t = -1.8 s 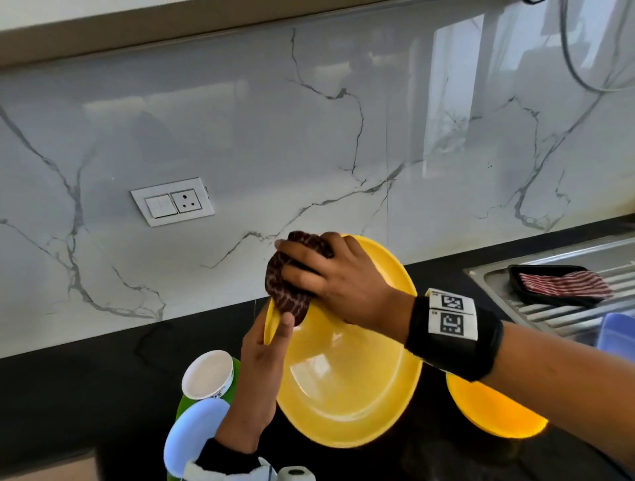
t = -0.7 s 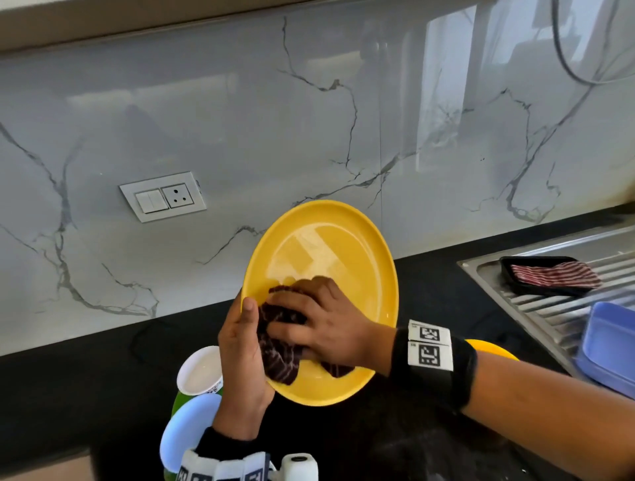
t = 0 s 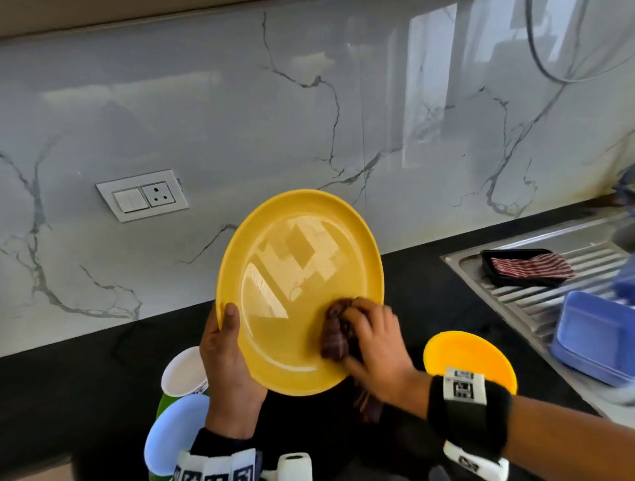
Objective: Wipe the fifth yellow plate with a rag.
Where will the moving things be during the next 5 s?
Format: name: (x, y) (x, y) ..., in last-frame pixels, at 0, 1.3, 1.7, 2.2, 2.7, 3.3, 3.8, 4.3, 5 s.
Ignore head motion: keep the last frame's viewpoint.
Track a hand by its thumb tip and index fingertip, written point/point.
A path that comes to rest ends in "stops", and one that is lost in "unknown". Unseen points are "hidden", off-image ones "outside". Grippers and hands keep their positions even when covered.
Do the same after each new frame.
large yellow plate: (300, 292) (359, 275) (346, 264) (366, 274) (337, 273) (359, 279) (358, 279) (336, 275) (366, 344)
dark maroon checkered rag: (340, 339) (365, 334) (411, 260) (364, 276) (430, 277) (353, 328) (324, 254) (392, 326) (426, 307)
left hand: (232, 307)/(235, 283) (301, 277)/(285, 266) (277, 280)/(279, 260) (301, 280)/(289, 268) (280, 296)/(263, 280) (299, 290)/(291, 284) (296, 281)/(280, 271) (293, 282)/(265, 275) (284, 290)/(282, 290)
right hand: (341, 351)/(346, 308) (371, 337)/(342, 348) (408, 224)/(391, 246) (378, 250)/(359, 249) (444, 261)/(439, 243) (349, 325)/(318, 321) (322, 268)/(303, 246) (383, 360)/(365, 307) (404, 321)/(384, 308)

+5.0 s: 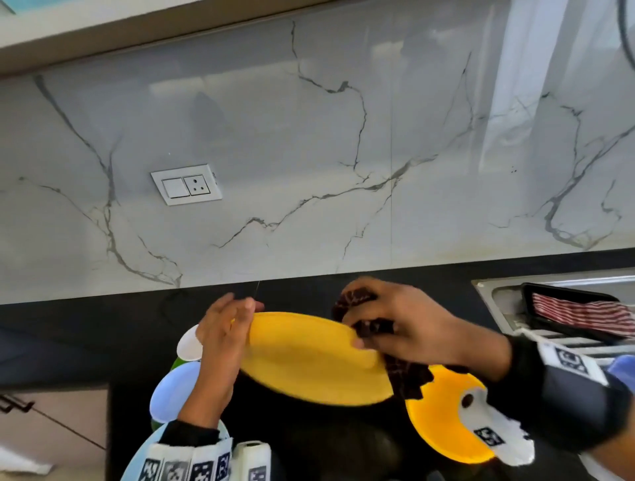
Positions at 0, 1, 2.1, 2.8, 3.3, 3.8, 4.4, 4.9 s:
large yellow plate: (316, 359) (328, 324) (326, 296) (342, 290) (333, 251) (331, 295) (308, 300) (292, 302)
dark maroon checkered rag: (382, 337) (327, 299) (358, 262) (363, 261) (313, 345) (351, 279) (325, 338) (371, 282)
left hand: (250, 293)/(258, 290) (292, 319)/(278, 354) (297, 296)/(288, 335) (333, 296)/(319, 345) (322, 267)/(312, 306) (317, 297)/(297, 335) (241, 280)/(268, 284) (199, 301)/(226, 287)
right hand: (353, 347)/(340, 329) (319, 312)/(310, 286) (369, 227)/(350, 209) (359, 204)/(350, 200) (314, 291)/(301, 289) (370, 215)/(352, 230) (317, 395)/(284, 374) (386, 276)/(351, 273)

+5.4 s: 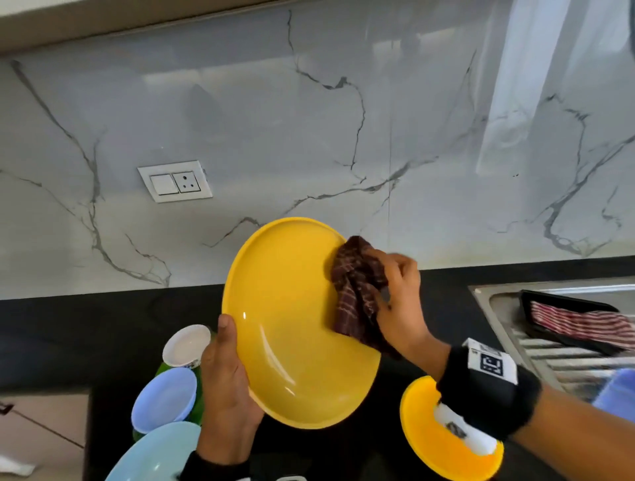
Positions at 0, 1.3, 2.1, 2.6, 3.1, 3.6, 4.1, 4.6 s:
large yellow plate: (301, 323) (333, 289) (334, 282) (313, 285) (293, 288) (293, 297) (252, 295) (187, 337)
dark maroon checkered rag: (359, 293) (363, 261) (347, 269) (331, 298) (313, 328) (319, 342) (326, 357) (344, 308)
left hand: (229, 312)/(244, 299) (321, 314)/(299, 361) (337, 313)/(310, 349) unknown
right hand: (369, 282)/(366, 250) (376, 232)/(370, 225) (352, 224)/(351, 219) unknown

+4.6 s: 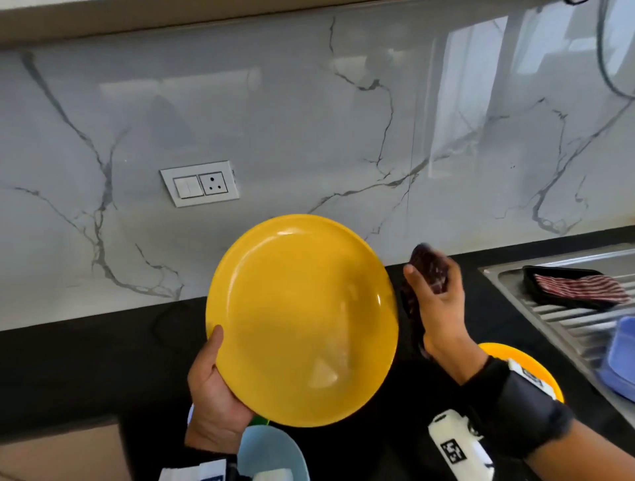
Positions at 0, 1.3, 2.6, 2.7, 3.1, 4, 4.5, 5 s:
large yellow plate: (302, 320) (301, 308) (349, 294) (362, 288) (417, 296) (401, 289) (397, 294) (403, 298)
dark maroon checkered rag: (425, 283) (373, 265) (391, 359) (369, 355) (361, 272) (506, 350) (450, 316) (426, 348)
left hand: (226, 323)/(249, 301) (215, 329)/(247, 303) (296, 321)/(317, 286) (314, 309)/(343, 286) (382, 313)/(383, 289) (364, 292)/(344, 287) (382, 283)/(397, 289) (365, 281)/(377, 296)
right hand: (404, 270)/(424, 254) (378, 289)/(358, 268) (392, 386)/(372, 346) (385, 387)/(353, 364) (372, 289)/(351, 275) (482, 294)/(453, 287) (431, 338)/(413, 321) (407, 380)/(395, 352)

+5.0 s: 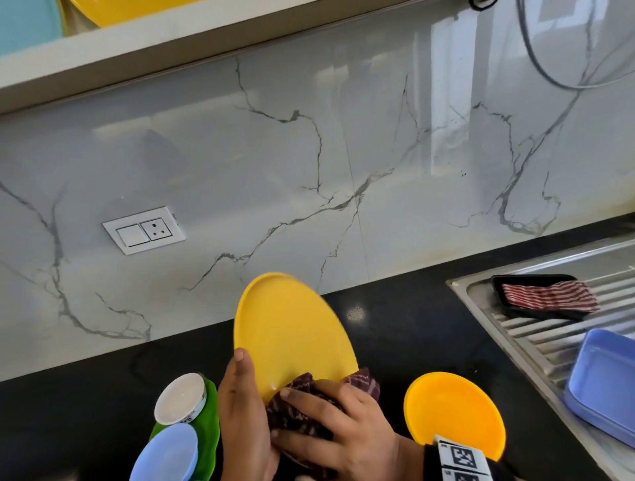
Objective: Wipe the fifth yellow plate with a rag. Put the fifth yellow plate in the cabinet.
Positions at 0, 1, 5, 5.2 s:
large yellow plate: (295, 352) (295, 375) outside outside
dark maroon checkered rag: (313, 409) (300, 326) hidden hidden
left hand: (242, 343)/(274, 349) (249, 398)/(299, 344) outside outside
right hand: (291, 447)/(270, 419) (290, 332)/(280, 312) unknown

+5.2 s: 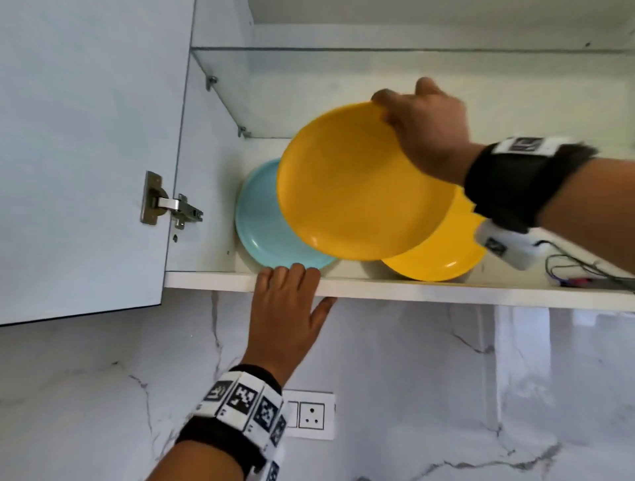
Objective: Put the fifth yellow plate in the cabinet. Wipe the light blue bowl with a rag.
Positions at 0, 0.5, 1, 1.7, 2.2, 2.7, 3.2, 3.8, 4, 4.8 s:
large yellow plate: (365, 181) (289, 210) (291, 219) (284, 218) (293, 217) hidden hidden hidden hidden hidden
left hand: (331, 292)/(310, 285) (328, 290)/(310, 283) (329, 293)/(312, 282) (322, 296)/(312, 280) (310, 303)/(305, 284) (316, 337)/(286, 303) outside unknown
right hand: (393, 107)/(382, 94) (301, 141)/(282, 131) (321, 221)/(306, 200) (304, 231)/(297, 211) unknown

